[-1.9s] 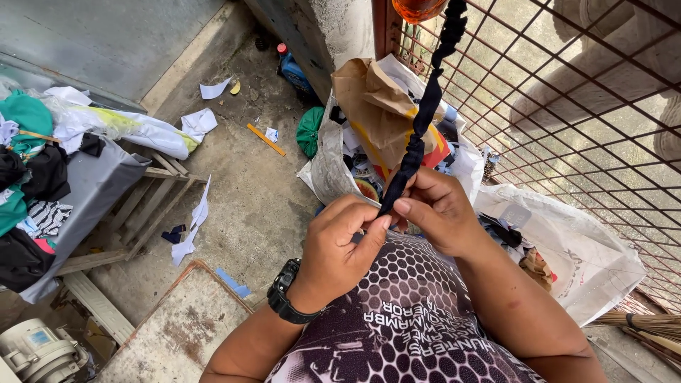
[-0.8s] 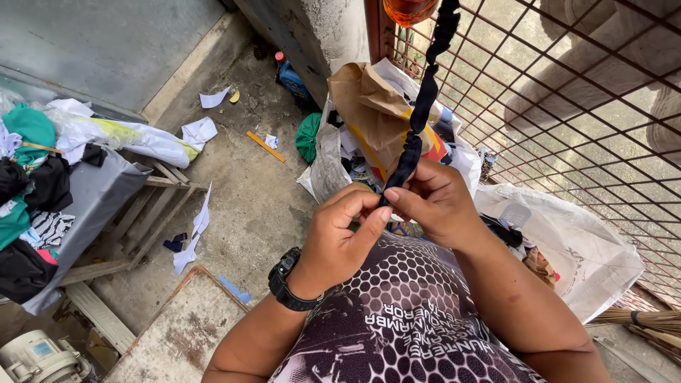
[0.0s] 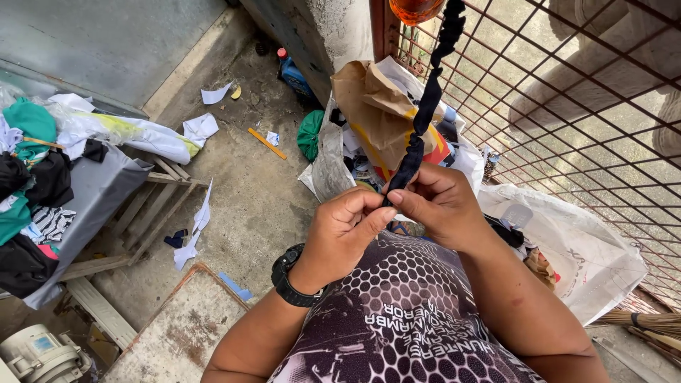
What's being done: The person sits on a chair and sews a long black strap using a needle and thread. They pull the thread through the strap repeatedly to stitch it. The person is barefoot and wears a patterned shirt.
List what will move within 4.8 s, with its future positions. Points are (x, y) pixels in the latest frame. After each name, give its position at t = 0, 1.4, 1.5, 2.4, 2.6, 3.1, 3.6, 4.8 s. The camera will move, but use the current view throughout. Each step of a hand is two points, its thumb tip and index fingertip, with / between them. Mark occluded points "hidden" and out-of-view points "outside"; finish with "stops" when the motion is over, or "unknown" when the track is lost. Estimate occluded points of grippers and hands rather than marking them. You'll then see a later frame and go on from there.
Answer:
long dark navy fabric strap: (428, 105) (432, 105) (433, 105) (436, 113) (435, 115) stops
left hand: (392, 208)/(391, 214) (392, 213)/(391, 219) (392, 210)/(394, 215) (388, 212)/(397, 221) (389, 219)/(397, 220) (394, 215)/(398, 225) (391, 224)/(390, 236) (391, 235)/(386, 247)
right hand: (391, 190)/(393, 197) (395, 201)/(399, 205) (397, 202)/(399, 203) (401, 203)/(405, 207) (401, 203)/(406, 208) (406, 203)/(408, 210) (406, 202)/(406, 212) (395, 227)/(398, 234)

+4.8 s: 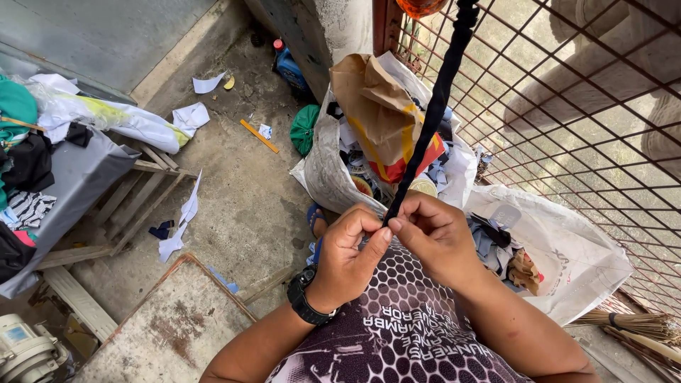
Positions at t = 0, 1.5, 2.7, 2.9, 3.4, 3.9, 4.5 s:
long dark navy fabric strap: (434, 112) (430, 128) (423, 163) (433, 168) (450, 166) (438, 182) (440, 172)
left hand: (389, 226)/(384, 238) (379, 233)/(378, 251) (380, 271)/(380, 292) (395, 284)/(395, 305) (414, 273)/(415, 291) (410, 305)/(410, 322) (407, 279)/(411, 295)
right hand: (393, 219)/(395, 226) (393, 220)/(392, 232) (391, 252)/(393, 267) (402, 267)/(405, 279) (420, 247)/(422, 259) (410, 274)/(413, 291) (414, 246)/(415, 260)

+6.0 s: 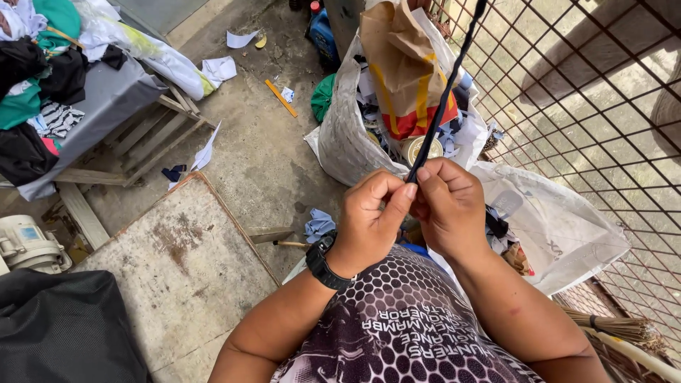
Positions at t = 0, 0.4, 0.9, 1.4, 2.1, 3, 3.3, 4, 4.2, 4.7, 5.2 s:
long dark navy fabric strap: (447, 93) (447, 93) (444, 84) (439, 101) (440, 103) (453, 117) (457, 122) (447, 149) (447, 146) (446, 139) (436, 156)
left hand: (411, 182)/(410, 202) (405, 205)/(400, 224) (399, 192)/(398, 210) (395, 200)/(399, 219) (397, 214)/(400, 232) (401, 249)/(403, 272) (410, 249)/(407, 267) (416, 244)/(414, 271) (411, 256)/(407, 284) (407, 238)/(405, 260) (400, 264)/(401, 287)
right hand: (420, 170)/(417, 187) (414, 197)/(410, 210) (418, 164)/(411, 174) (419, 174)/(409, 185) (408, 187)/(405, 200) (432, 219)/(424, 225) (438, 204)/(435, 212) (424, 215)/(423, 236) (418, 231)/(419, 252) (416, 212)/(420, 228) (407, 237)/(410, 254)

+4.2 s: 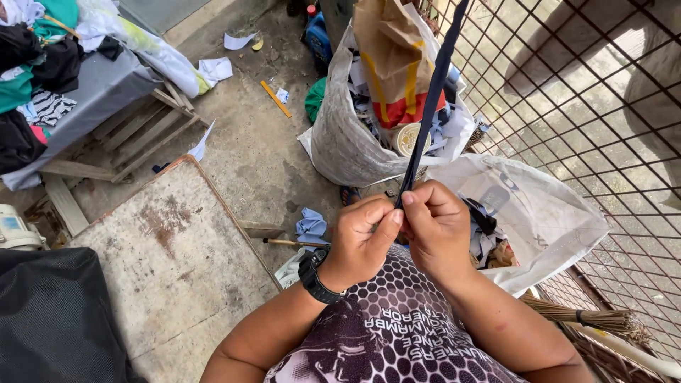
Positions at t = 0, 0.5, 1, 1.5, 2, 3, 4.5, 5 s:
long dark navy fabric strap: (432, 100) (432, 96) (422, 111) (420, 109) (422, 115) (424, 118) (420, 165) (422, 168)
left hand: (397, 205)/(393, 235) (393, 192)/(391, 216) (386, 215)/(388, 240) (385, 209)/(393, 228) (388, 210)/(390, 231) (388, 213)/(386, 238) (394, 265)/(393, 288) (401, 265)/(403, 284)
right hand: (405, 191)/(405, 212) (403, 174)/(407, 189) (394, 197)/(397, 215) (398, 182)/(400, 196) (400, 191)/(399, 206) (400, 192)/(400, 207) (403, 232)/(398, 247) (406, 227)/(400, 236)

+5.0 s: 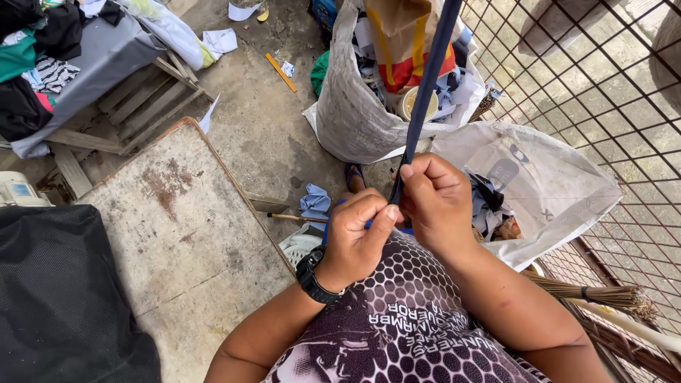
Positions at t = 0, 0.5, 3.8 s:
long dark navy fabric strap: (422, 101) (436, 105) hidden
left hand: (396, 202)/(398, 225) (410, 203)/(415, 224) (502, 202)/(508, 187)
right hand: (404, 170)/(398, 181) (419, 177)/(408, 187) (483, 87)/(483, 74)

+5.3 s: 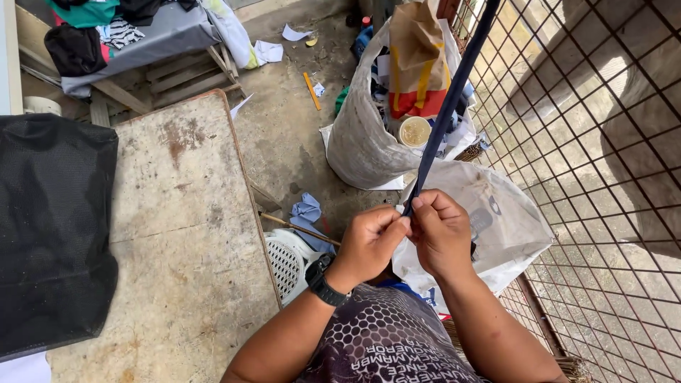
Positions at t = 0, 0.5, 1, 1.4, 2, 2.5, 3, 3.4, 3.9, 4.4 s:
long dark navy fabric strap: (449, 106) (442, 122) (423, 141) (427, 139) (431, 150) (430, 149) (424, 153) (423, 148) (412, 157) (422, 162)
left hand: (408, 218)/(404, 238) (395, 238)/(397, 261) (385, 237)/(390, 255) (389, 228)/(390, 246) (389, 259)/(393, 281) (389, 245)/(394, 263) (386, 251)/(393, 270) (374, 268)/(377, 287) (370, 259)/(376, 274) (381, 251)/(384, 269)
right hand: (415, 202)/(412, 210) (404, 224)/(393, 232) (393, 226)/(389, 230) (401, 204)/(401, 217) (396, 242)/(394, 249) (402, 215)/(402, 225) (398, 220)/(389, 227) (392, 253)/(380, 250) (386, 229)/(385, 239) (393, 232)/(394, 242)

